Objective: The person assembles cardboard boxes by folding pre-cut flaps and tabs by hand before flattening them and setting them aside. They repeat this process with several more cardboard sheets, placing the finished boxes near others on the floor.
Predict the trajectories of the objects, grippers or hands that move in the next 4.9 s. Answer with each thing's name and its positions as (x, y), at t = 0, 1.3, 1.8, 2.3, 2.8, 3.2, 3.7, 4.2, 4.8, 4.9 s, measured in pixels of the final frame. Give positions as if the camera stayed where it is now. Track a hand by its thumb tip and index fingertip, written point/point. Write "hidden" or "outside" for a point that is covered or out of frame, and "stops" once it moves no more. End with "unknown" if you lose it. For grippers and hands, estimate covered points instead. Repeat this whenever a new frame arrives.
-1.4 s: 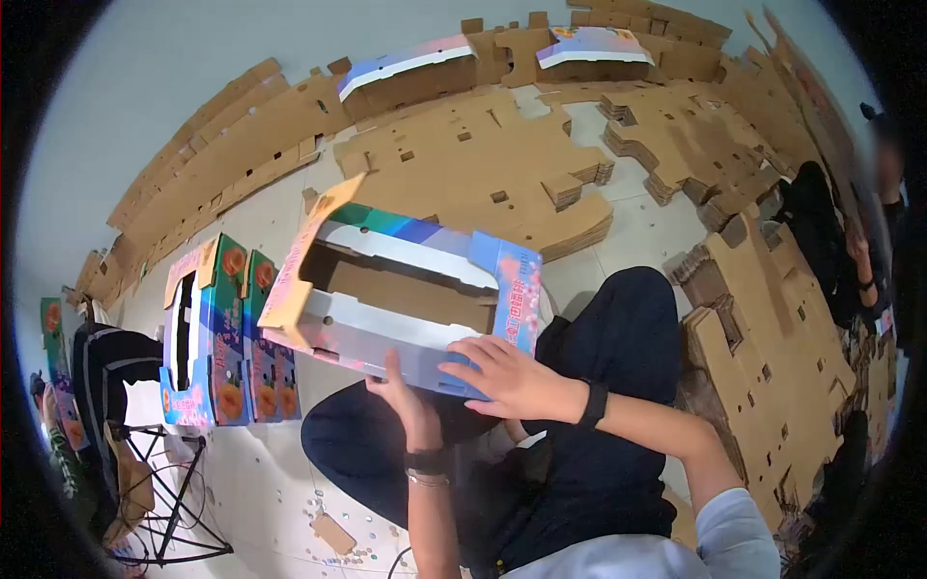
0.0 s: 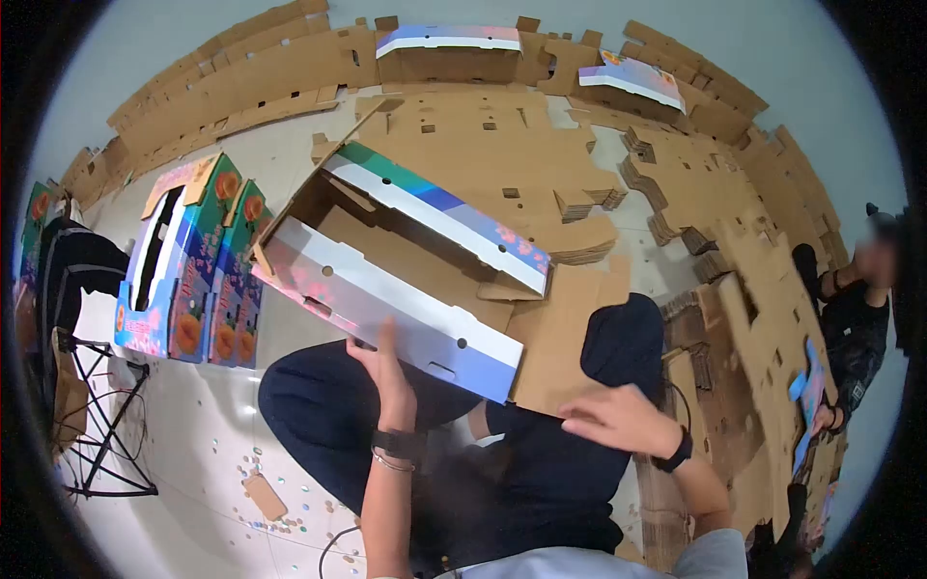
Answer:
colorful printed cardboard fruit box: (406, 289) (410, 265) (408, 262) (392, 250) (410, 242) (440, 243) (435, 249) (530, 127) (523, 199) (517, 166)
left hand: (388, 318)/(354, 326) (394, 321)/(357, 326) (388, 321)/(360, 328) (403, 334)/(353, 332) (389, 324)/(357, 324) (389, 328)/(367, 319) (378, 334)/(371, 316) (384, 232)/(444, 194) (459, 268)/(499, 247) (540, 255)/(526, 227)
right hand: (569, 427)/(570, 415) (530, 252)/(536, 246) (478, 171)/(484, 168) (379, 122)/(374, 86) (538, 278)/(535, 264) (560, 331)/(555, 300) (468, 360)/(466, 352) (598, 279)/(599, 251) (637, 262)/(619, 243) (645, 236)/(625, 210)

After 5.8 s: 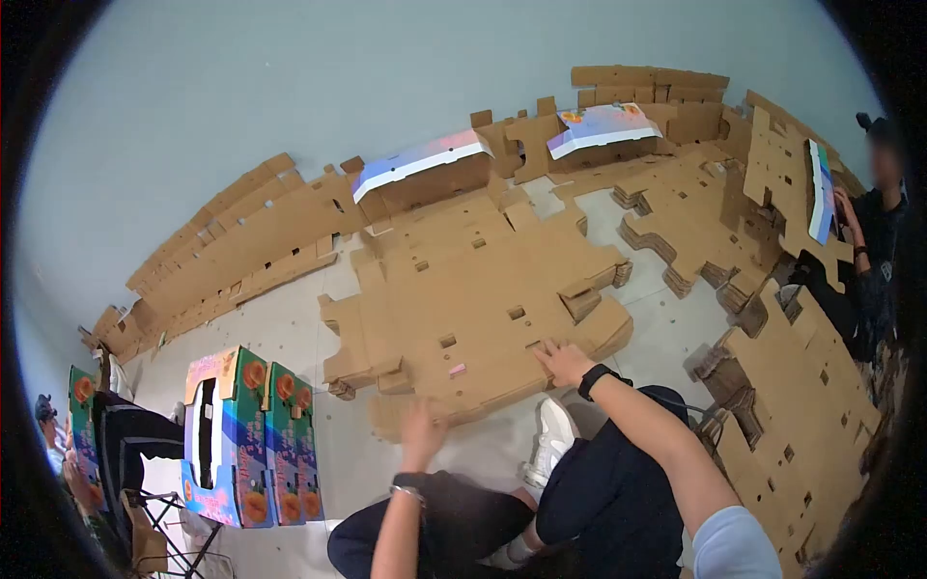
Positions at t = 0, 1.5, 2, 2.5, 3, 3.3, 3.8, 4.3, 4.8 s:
left hand: (448, 423)/(433, 401) (410, 434)/(401, 402) (415, 430)/(401, 398) (415, 433)/(403, 400) (419, 432)/(401, 399) (417, 435)/(401, 397) (417, 432)/(401, 399) stops
right hand: (556, 382)/(536, 351) (468, 390)/(462, 384) (471, 395)/(471, 386) (464, 384)/(460, 377) (523, 328)/(521, 327) (531, 343)/(530, 337) (532, 345)/(535, 336) (540, 345)/(541, 337) (539, 349)/(534, 339)

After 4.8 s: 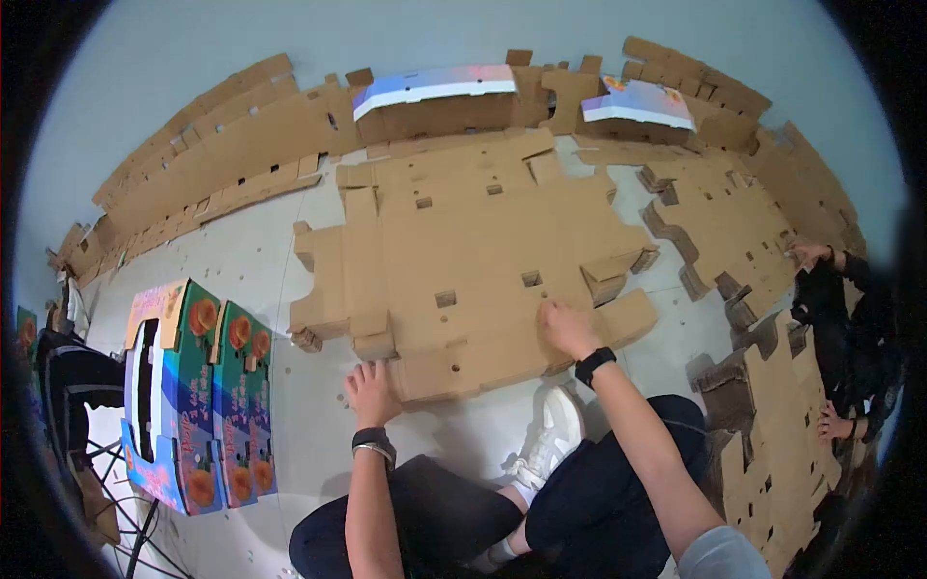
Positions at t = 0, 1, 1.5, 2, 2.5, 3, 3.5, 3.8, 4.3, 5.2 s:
colorful printed cardboard fruit box: (171, 395) (171, 395) (171, 395) (171, 395) (171, 395) (171, 395) (171, 395) (170, 400) (180, 408) (490, 359)
left hand: (391, 399)/(380, 362) (397, 402)/(380, 363) (394, 403)/(379, 363) (398, 405)/(377, 359) (396, 400)/(380, 365) (400, 406)/(379, 364) (238, 394)/(193, 352) (203, 482)/(160, 456) (214, 488)/(169, 456) (530, 462)/(514, 426)
right hand: (551, 328)/(546, 314) (547, 356)/(547, 323) (543, 348)/(547, 328) (547, 333)/(545, 327) (545, 329)/(542, 324) (543, 335)/(541, 322) (521, 450)/(519, 447) (497, 515)/(487, 508) outside/(559, 575) (572, 393)/(578, 396)

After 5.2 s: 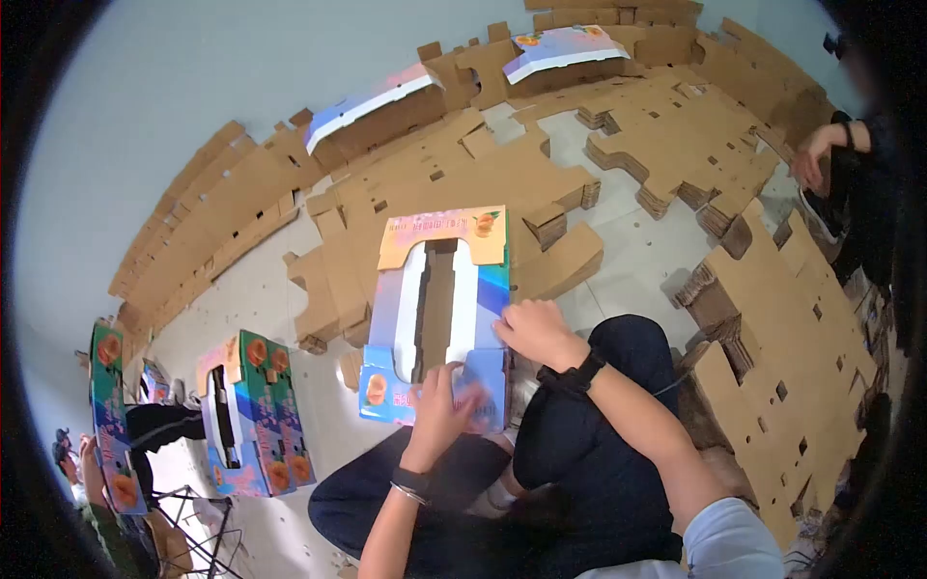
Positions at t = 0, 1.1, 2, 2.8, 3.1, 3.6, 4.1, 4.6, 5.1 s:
colorful printed cardboard fruit box: (439, 316) (440, 325) (437, 324) (439, 323) (436, 324) (428, 300) (420, 298) (427, 300) (460, 287)
left hand: (481, 396)/(459, 365) (477, 386)/(458, 355) (475, 389)/(455, 356) (475, 389)/(455, 358) (461, 385)/(442, 355) (385, 368)/(367, 364) (384, 372)/(370, 367) (380, 368)/(385, 364) (430, 384)/(423, 376)
right hand: (502, 327)/(514, 329) (492, 276)/(486, 233) (490, 263)/(483, 237) (507, 265)/(486, 244) (509, 274)/(492, 237) (458, 280)/(453, 239) (434, 369)/(427, 344) (439, 327)/(460, 321) (449, 278)/(451, 262)

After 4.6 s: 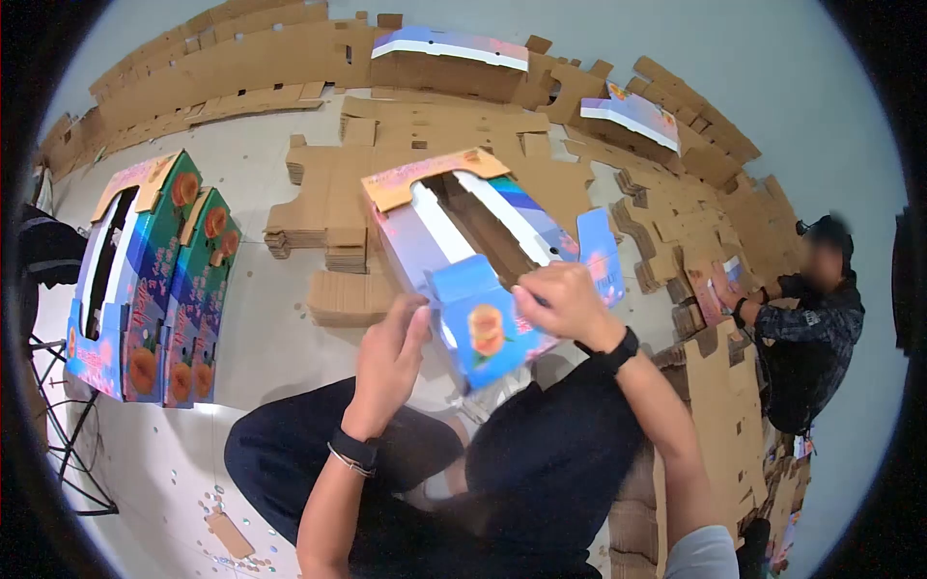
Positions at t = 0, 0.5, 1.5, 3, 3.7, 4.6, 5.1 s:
colorful printed cardboard fruit box: (478, 261) (504, 264) (482, 278) (478, 272) (564, 107) (478, 191) (464, 192)
left hand: (424, 311)/(417, 307) (451, 350)/(443, 338) (449, 372)/(450, 305) (271, 301)/(222, 298) (263, 305)/(207, 281) (403, 312)/(392, 267) (358, 313)/(360, 270)
right hand: (515, 295)/(529, 298) (533, 252)/(534, 238) (477, 354)/(468, 335) (525, 304)/(539, 288) (748, 158)/(736, 104) (564, 276)/(569, 275) (546, 271)/(555, 257)

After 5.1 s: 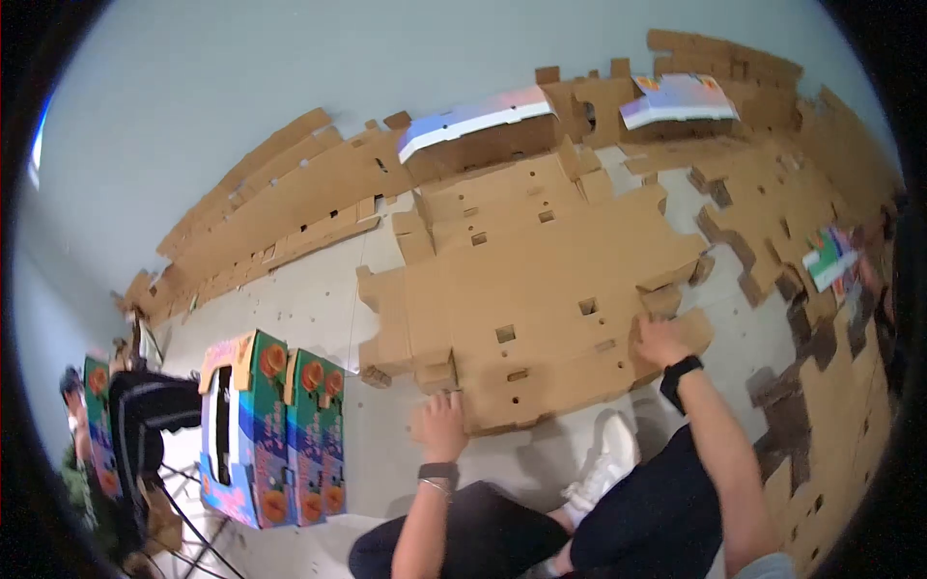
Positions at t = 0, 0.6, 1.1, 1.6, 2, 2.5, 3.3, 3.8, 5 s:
colorful printed cardboard fruit box: (243, 427) (243, 427) (243, 427) (260, 445) (282, 429) (459, 348) (483, 382) (496, 395) (527, 367)
left hand: (460, 430)/(451, 393) (473, 438)/(457, 393) (265, 429)/(246, 408) (248, 477)/(252, 484) (255, 432)/(267, 446) (482, 403)/(478, 402) (550, 425)/(534, 389) (493, 407)/(485, 415) (427, 405)/(418, 411)
right hand: (637, 342)/(644, 320) (632, 362)/(632, 323) (638, 354)/(645, 349) (557, 549)/(548, 523) (565, 438)/(566, 425) (592, 347)/(580, 333) (564, 408)/(561, 388) (546, 451)/(565, 453) (597, 404)/(593, 371)

